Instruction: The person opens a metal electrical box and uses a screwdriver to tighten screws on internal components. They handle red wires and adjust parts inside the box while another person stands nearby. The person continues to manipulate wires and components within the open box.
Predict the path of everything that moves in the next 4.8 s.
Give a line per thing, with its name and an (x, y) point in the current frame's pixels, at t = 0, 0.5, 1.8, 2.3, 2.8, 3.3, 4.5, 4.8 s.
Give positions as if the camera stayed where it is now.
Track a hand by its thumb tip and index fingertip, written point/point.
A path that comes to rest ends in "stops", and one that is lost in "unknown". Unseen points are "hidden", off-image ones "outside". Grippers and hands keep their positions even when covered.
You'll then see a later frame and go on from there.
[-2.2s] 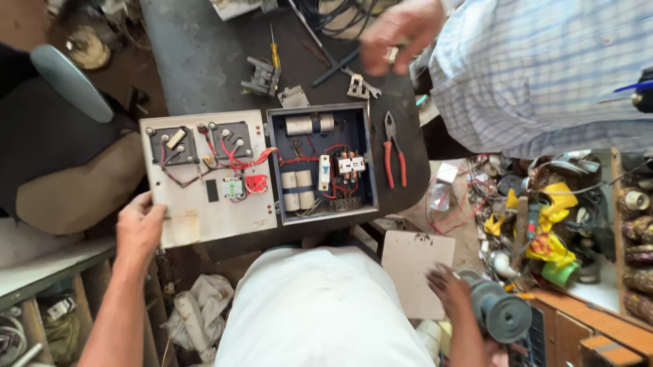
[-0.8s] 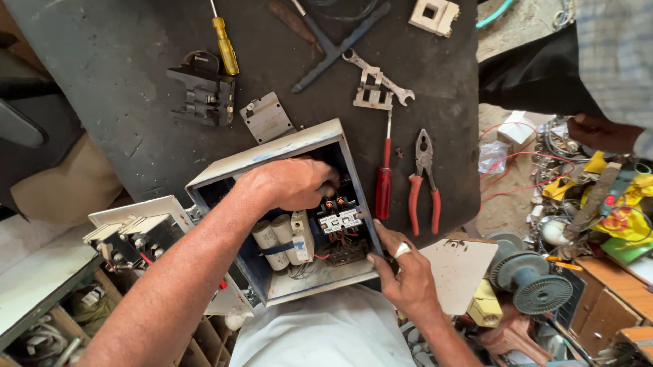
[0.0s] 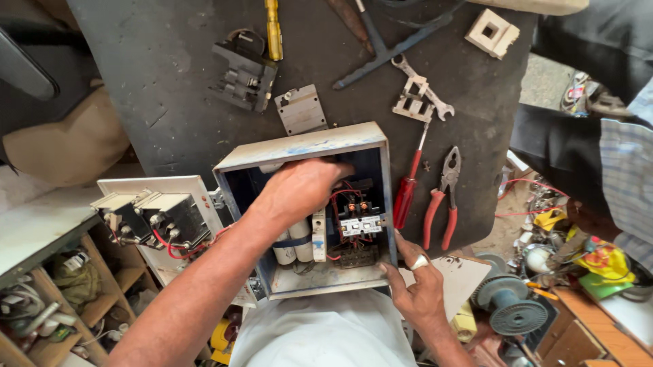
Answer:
red-handled screwdriver: (411, 177) (411, 177) (411, 177) (411, 177) (411, 177) (411, 177) (428, 181) (463, 332)
left hand: (328, 182)/(348, 172) (298, 194)/(313, 178) (316, 188)/(322, 180) (327, 178)/(329, 172) (327, 193)/(328, 179) (342, 224)/(348, 207) (347, 211)/(345, 212) (348, 211)/(349, 206)
right hand: (384, 264)/(395, 231) (394, 263)/(404, 230) (396, 268)/(409, 236) (392, 266)/(404, 235) (399, 265)/(410, 232) (397, 245)/(412, 215) (427, 177)/(445, 165) (455, 274)/(478, 270)

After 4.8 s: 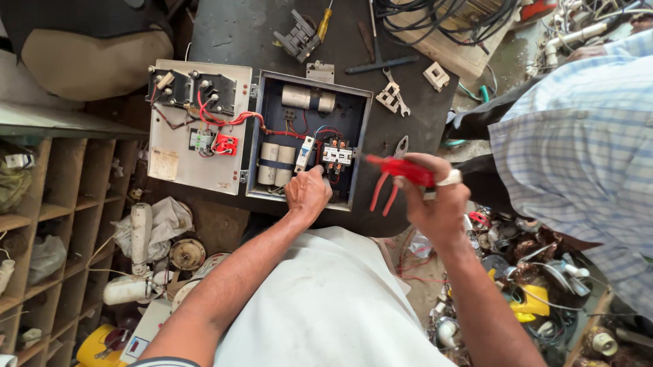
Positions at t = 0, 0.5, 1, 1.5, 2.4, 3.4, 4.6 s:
red-handled screwdriver: (400, 168) (357, 169) (347, 168) (354, 184) (347, 184) (341, 179) (344, 176)
left hand: (319, 180)/(319, 179) (323, 176)/(325, 176) (326, 174)/(326, 177) (329, 176)/(329, 178) (329, 173)/(331, 176) (329, 178)/(327, 178) (326, 184)/(325, 188)
right hand: (396, 177)/(412, 161) (359, 173)/(365, 160) (347, 173)/(349, 150) (361, 190)/(369, 179) (347, 191)/(351, 174) (356, 199)/(352, 172) (360, 205)/(349, 181)

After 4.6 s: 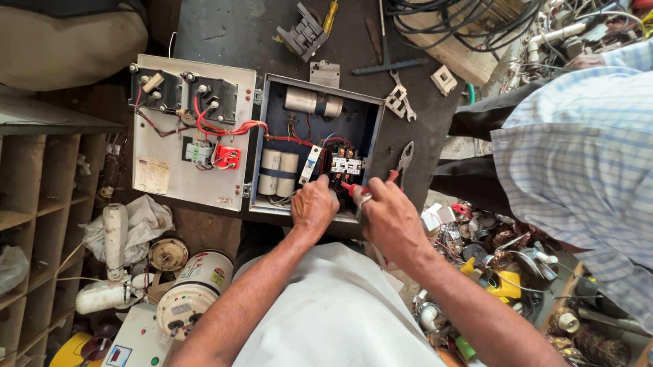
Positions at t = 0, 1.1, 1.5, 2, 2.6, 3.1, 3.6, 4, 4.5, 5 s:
red-handled screwdriver: (356, 191) (357, 192) (355, 198) (363, 201) (369, 204) (372, 200) (354, 171) (359, 186) (363, 183) (364, 184)
left hand: (326, 189)/(324, 192) (324, 196)/(325, 189) (322, 191)/(318, 191) (319, 188)/(317, 187) (328, 185)/(323, 185) (333, 183)/(328, 183) (333, 183)/(329, 181) stops
right hand: (370, 218)/(358, 193) (371, 219)/(362, 189) (364, 217)/(363, 189) (368, 213)/(373, 195) (372, 220)/(377, 201) (378, 211)/(373, 193) (354, 172)/(354, 164) (374, 214)/(359, 187) (379, 199)/(372, 179) (374, 196)/(366, 175)

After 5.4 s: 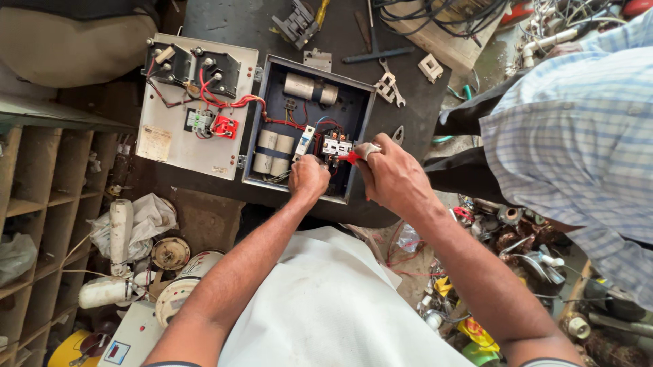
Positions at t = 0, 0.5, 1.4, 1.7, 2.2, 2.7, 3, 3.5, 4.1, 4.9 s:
red-handled screwdriver: (352, 157) (352, 159) (350, 158) (345, 160) (349, 158) (345, 157) (344, 156) (348, 157) (348, 159) (368, 163)
left hand: (326, 167)/(322, 167) (323, 165)/(319, 165) (322, 167)/(313, 148) (324, 165)/(317, 133) (325, 164)/(323, 127) (326, 163)/(324, 129) (328, 164)/(326, 130) (328, 163)/(328, 129) (339, 170)/(336, 136) (338, 168)/(336, 132)
right hand: (362, 165)/(358, 153) (361, 167)/(357, 152) (351, 165)/(350, 143) (356, 171)/(344, 137) (348, 164)/(347, 132) (343, 163)/(341, 129) (343, 160)/(337, 132) (355, 157)/(342, 134) (363, 181)/(370, 184) (365, 152)/(378, 164)

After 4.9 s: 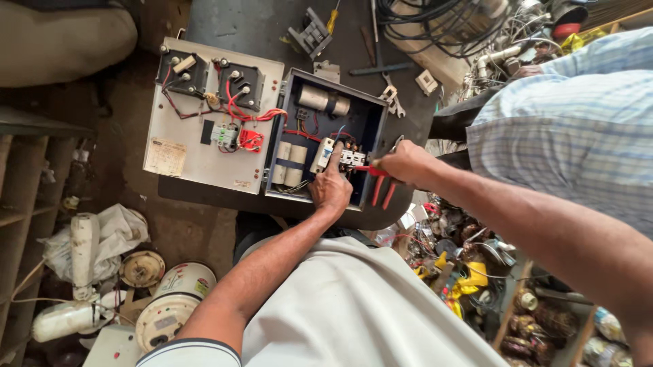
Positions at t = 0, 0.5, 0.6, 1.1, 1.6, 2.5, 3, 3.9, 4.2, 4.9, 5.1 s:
red-handled screwdriver: (373, 170) (405, 177) (400, 184) (416, 165) (417, 193) (371, 240) (334, 163) (321, 150) (337, 171) (346, 179) (381, 212)
left hand: (339, 174)/(338, 139) (331, 178)/(326, 180) (329, 179)/(324, 181) (323, 147)/(333, 138) (313, 158)/(321, 156) (318, 135)/(325, 137) (316, 150)/(314, 151) (315, 141)/(320, 134) (311, 176)/(329, 164) (312, 181)/(313, 180) (309, 180)/(305, 180)
right hand: (372, 160)/(382, 171) (414, 187)/(407, 184) (409, 193)/(404, 189) (424, 177)/(421, 170) (422, 207)/(421, 198) (360, 248)/(368, 240) (327, 173)/(338, 162) (322, 169)/(325, 164) (324, 181)/(327, 179) (332, 188)/(340, 185) (366, 206)/(372, 204)

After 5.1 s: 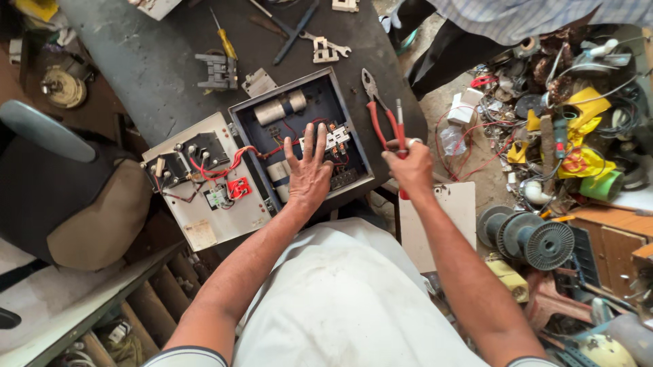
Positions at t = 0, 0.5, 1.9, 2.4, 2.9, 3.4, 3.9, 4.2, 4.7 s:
red-handled screwdriver: (402, 148) (345, 152) (339, 141) (339, 143) (392, 149) (388, 181) (358, 173) (363, 172) (370, 178)
left hand: (323, 171)/(320, 173) (324, 157)/(326, 151) (332, 154)/(332, 148) (331, 156)/(330, 150) (325, 163)/(325, 162) (330, 162)/(327, 164) (334, 159)/(331, 158) (336, 159)/(332, 163) (329, 165)/(328, 167)
right hand: (384, 154)/(390, 147) (338, 160)/(342, 151) (339, 150)/(342, 141) (341, 153)/(340, 146) (388, 162)/(394, 142) (403, 198)/(394, 173) (369, 186)/(358, 170) (369, 180)/(369, 171) (375, 184)/(374, 173)

